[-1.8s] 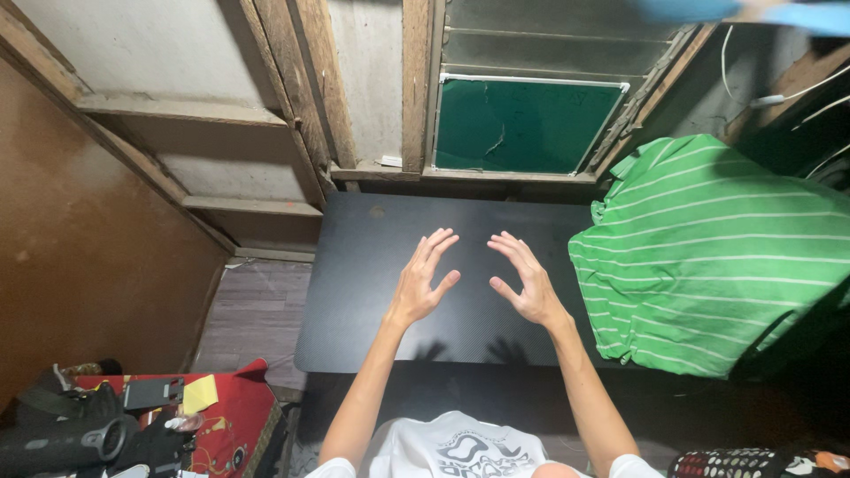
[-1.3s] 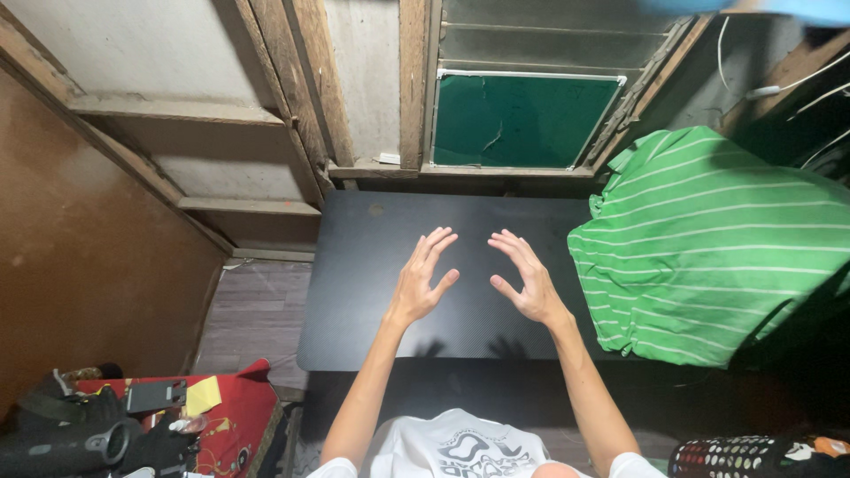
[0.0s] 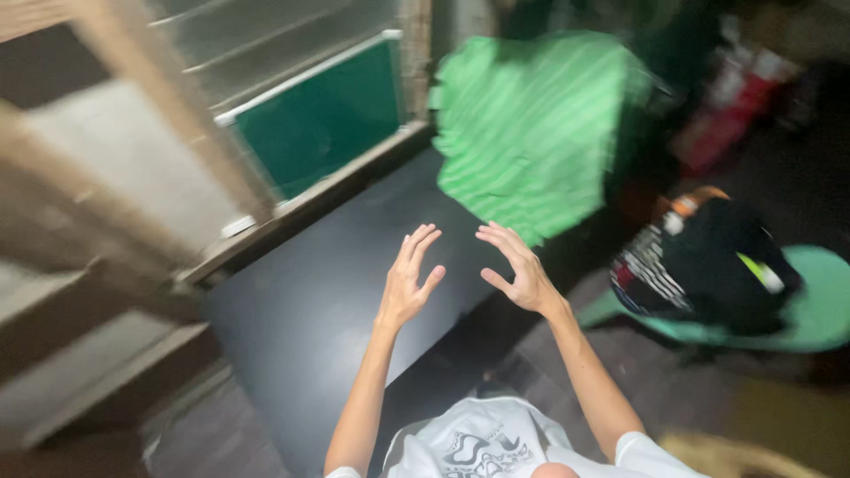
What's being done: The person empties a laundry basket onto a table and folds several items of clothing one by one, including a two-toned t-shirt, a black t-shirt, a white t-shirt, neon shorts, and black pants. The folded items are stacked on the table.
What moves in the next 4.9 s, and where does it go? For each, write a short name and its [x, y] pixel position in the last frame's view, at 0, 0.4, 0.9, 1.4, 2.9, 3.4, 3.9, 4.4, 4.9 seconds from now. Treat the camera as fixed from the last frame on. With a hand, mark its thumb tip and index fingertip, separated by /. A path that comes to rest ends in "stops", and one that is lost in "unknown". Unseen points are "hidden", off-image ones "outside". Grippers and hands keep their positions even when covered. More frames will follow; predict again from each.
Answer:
black perforated laundry basket: [691, 270] [691, 270] [691, 270] [687, 247] [423, 239] [366, 250] [362, 254] [345, 272] [342, 275]
navy and orange sleeveless shirt: [693, 202] [693, 202] [693, 202] [704, 180] [337, 203] [272, 230] [265, 267] hidden hidden
neon yellow shorts: [754, 270] [754, 270] [754, 270] [722, 264] [475, 225] [408, 224] [356, 246] [304, 341] [286, 366]
off-white garment: hidden hidden hidden hidden [488, 199] [420, 199] [380, 224] [334, 334] [323, 356]
black garment: [711, 259] [711, 259] [711, 259] [686, 243] [422, 258] [367, 266] [339, 295] [288, 373] [238, 341]
left hand: [446, 267]/[438, 231] [565, 254]/[571, 222] [705, 222]/[699, 216] [692, 209]/[641, 179] [349, 256]/[332, 273] [293, 278]/[277, 311] [290, 300]/[301, 322] [238, 335]/[234, 329] [222, 367]/[218, 367]
right hand: [480, 273]/[479, 235] [611, 276]/[625, 244] [783, 266]/[785, 264] [747, 266]/[748, 269] [495, 207]/[490, 198] [421, 203]/[423, 199] [362, 196]/[384, 208] [266, 278]/[293, 280] [245, 304]/[275, 300]

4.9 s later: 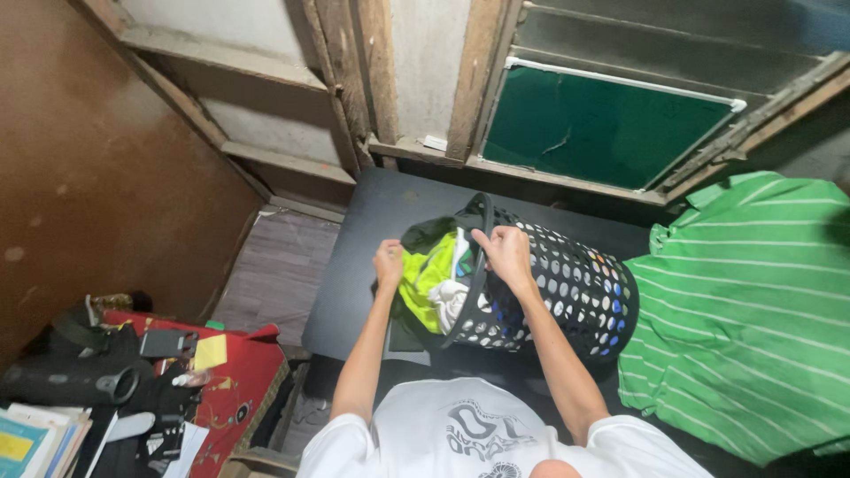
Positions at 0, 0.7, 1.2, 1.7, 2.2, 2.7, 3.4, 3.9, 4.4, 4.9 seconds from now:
black perforated laundry basket: [538, 283] [556, 292] [549, 280] [528, 264] [506, 261] [547, 270] [577, 264] [647, 293] [749, 326] outside
neon yellow shorts: [425, 279] [412, 276] [410, 266] [389, 261] [362, 283] [411, 294] stops
royal blue garment: hidden [498, 283] [496, 265] [455, 261] [404, 295] [416, 304] [437, 321] [449, 285] [488, 300] [488, 300]
off-white garment: [449, 301] [448, 308] [444, 303] [417, 321] [389, 339] [382, 324] stops
black garment: [428, 236] hidden hidden hidden hidden [383, 254] [422, 257] stops
white and grey clothes bundle: hidden hidden hidden hidden hidden hidden hidden [487, 293] [516, 311] [590, 296]
black and cream garment: hidden hidden hidden hidden hidden hidden hidden hidden [499, 247] [540, 249]
left hand: [404, 241]/[401, 237] [474, 255]/[475, 243] [481, 256]/[467, 218] [452, 226]/[449, 230] [396, 241]/[399, 236] [431, 244]/[434, 243] [458, 240]/[454, 248] [497, 254]/[491, 245] [562, 266]/[557, 255] [645, 275]/[632, 268]
right hand: [474, 234]/[491, 254] [648, 299]/[624, 297] [615, 282]/[586, 279] [601, 277]/[575, 273] [625, 265]/[605, 263] [689, 281]/[662, 275] [721, 268]/[708, 254] [825, 314]/[793, 300] outside outside

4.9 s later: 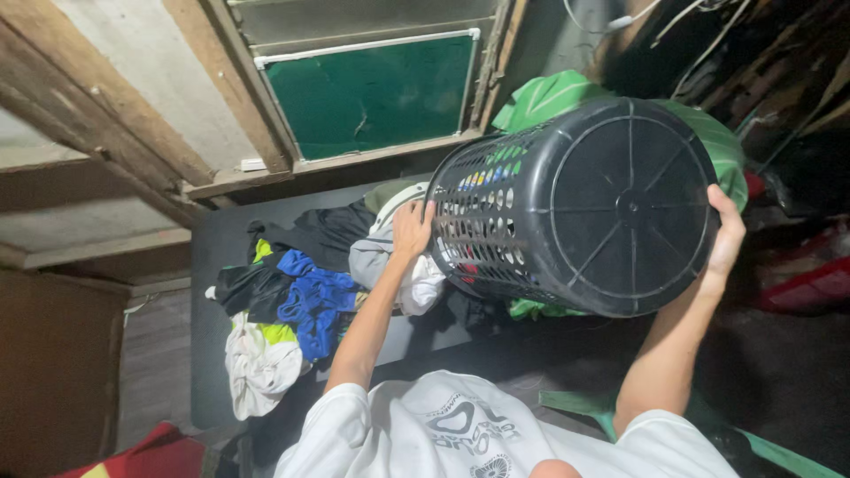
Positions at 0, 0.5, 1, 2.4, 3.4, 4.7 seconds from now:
black perforated laundry basket: [571, 210] [592, 228] [582, 304] [727, 459] [724, 457] hidden
white and grey clothes bundle: [398, 259] [398, 259] [398, 259] [398, 259] [398, 259] [457, 233]
left hand: [433, 206]/[427, 205] [424, 189]/[431, 187] [478, 205]/[485, 223] [630, 427]/[667, 383] [656, 404]/[658, 396] [425, 236]/[404, 209]
right hand: [718, 189]/[690, 177] [769, 231]/[733, 206] [759, 381]/[759, 371] outside outside [488, 187]/[490, 172]

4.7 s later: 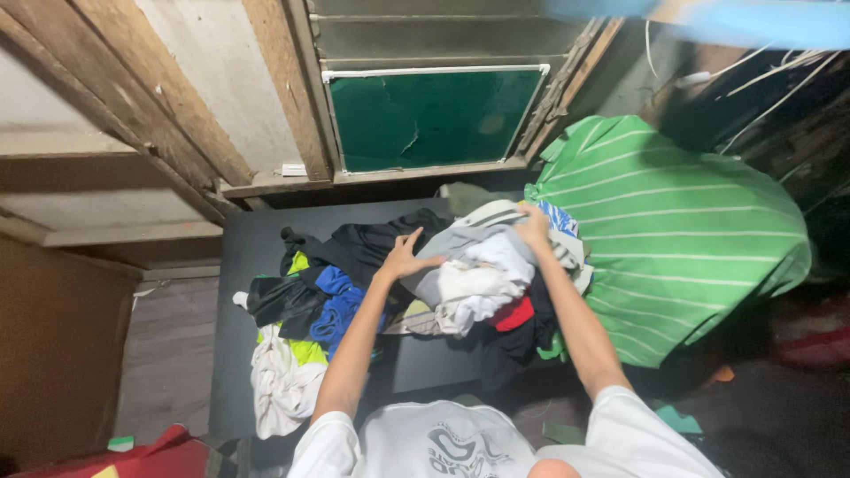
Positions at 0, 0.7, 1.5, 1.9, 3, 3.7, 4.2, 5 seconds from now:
navy and orange sleeveless shirt: hidden hidden [365, 236] [365, 236] [365, 236] [365, 236] [365, 236] [370, 290]
neon yellow shorts: [304, 348] [304, 348] [304, 348] [304, 348] [330, 335] [493, 271] [564, 197] [541, 210]
royal blue garment: [340, 308] [340, 308] [340, 308] [340, 308] [382, 311] [586, 281] [595, 267] [595, 267]
off-white garment: [284, 385] [284, 385] [284, 385] [284, 385] [288, 373] [451, 315] [556, 254] [498, 243]
black garment: [284, 301] [284, 301] [284, 301] [284, 301] [324, 287] [575, 218] [611, 197] [584, 205]
white and grey clothes bundle: [475, 266] [477, 210] [471, 186] stops
beige and lime striped garment: [417, 319] [417, 319] [456, 291] [594, 251] [554, 246] hidden hidden hidden
black and cream garment: [372, 246] [372, 246] [417, 258] [425, 269] [396, 255] [445, 254] [476, 254] [434, 297]
left hand: [441, 265]/[420, 231] [431, 257]/[411, 226] [414, 255]/[394, 240] [421, 250]/[394, 241] [319, 321]/[299, 297] [498, 247]/[478, 215] [571, 230]/[548, 194] [351, 264]/[359, 262]
right hand: [513, 217]/[516, 200] [520, 189]/[532, 169] [443, 281]/[454, 271] [596, 230]/[613, 221] [440, 257]/[427, 244] [658, 208]/[661, 208] [596, 199]/[597, 185] [424, 296]/[423, 274]

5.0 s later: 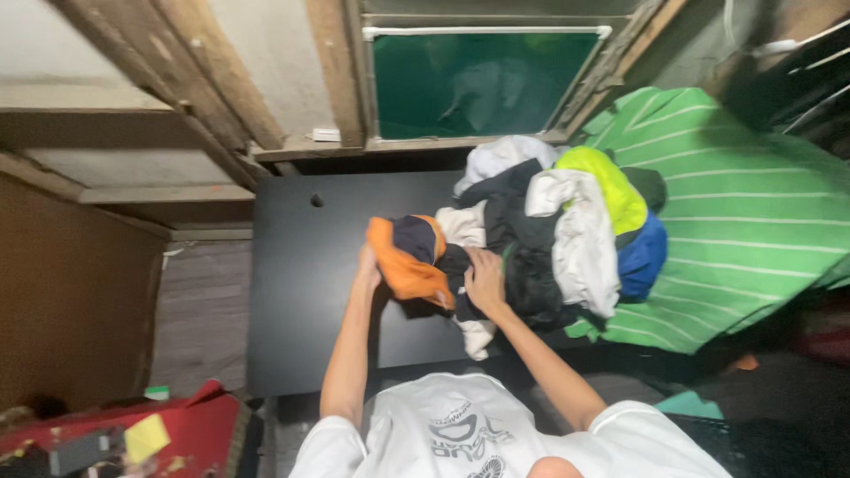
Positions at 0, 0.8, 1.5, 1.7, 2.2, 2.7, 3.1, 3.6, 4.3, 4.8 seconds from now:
navy and orange sleeveless shirt: [409, 260] [375, 264] [353, 282] [350, 284] [340, 284] [327, 288] [283, 272] [286, 232] [322, 218] [299, 177]
black and cream garment: [475, 272] [534, 267] [501, 283] [499, 284] [490, 288] [483, 286] [497, 283] stops
left hand: [395, 231]/[402, 231] [353, 218]/[382, 230] [327, 248]/[343, 247] [337, 261]/[339, 253] [318, 281]/[306, 257] [301, 283]/[299, 252] [264, 247]/[268, 220] [194, 236]/[195, 241] [281, 196]/[280, 167] [220, 146]/[201, 139]
right hand: [465, 270]/[466, 248] [632, 239]/[647, 221] [546, 258]/[563, 234] [532, 261]/[564, 251] [513, 261]/[542, 243] [391, 287]/[382, 263] [404, 273]/[415, 251] [361, 188]/[358, 177] [344, 172]/[321, 146] [390, 134]/[390, 122]

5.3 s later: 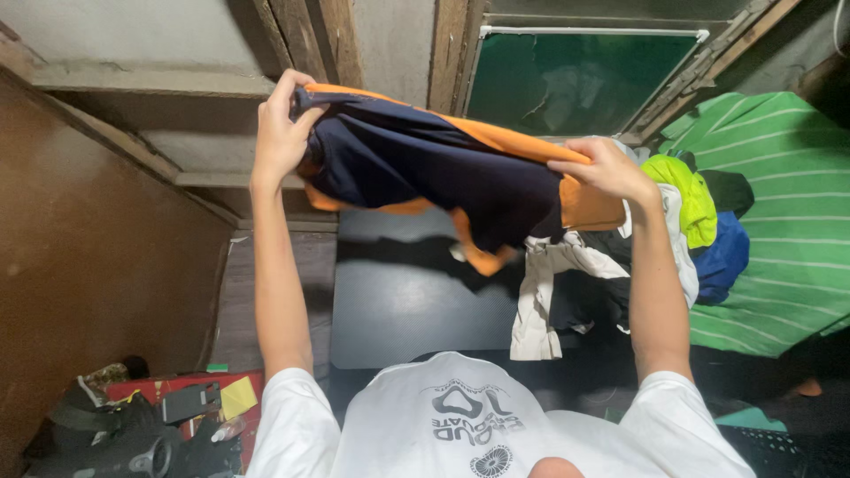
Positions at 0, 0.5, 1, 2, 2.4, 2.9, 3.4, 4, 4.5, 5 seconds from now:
navy and orange sleeveless shirt: [445, 166] [455, 148] [445, 252] [415, 266] [412, 258] [414, 240] [416, 255] [425, 264] [436, 249] [412, 251]
left hand: [323, 108]/[312, 91] [339, 116]/[333, 105] [373, 235]/[371, 236] [370, 334]/[366, 321] [367, 244]/[353, 243] [373, 186]/[358, 173] [356, 315]/[347, 297] [466, 196]/[469, 181] [479, 177]/[477, 168] [397, 175]/[403, 162]
right hand: [552, 169]/[556, 160] [556, 159]/[575, 156] [417, 318]/[418, 302] [453, 242]/[468, 236] [439, 182]/[453, 169] [465, 178]/[471, 175] [489, 304]/[497, 310] [485, 333]/[498, 326] [508, 311]/[514, 308] [408, 361]/[400, 349]

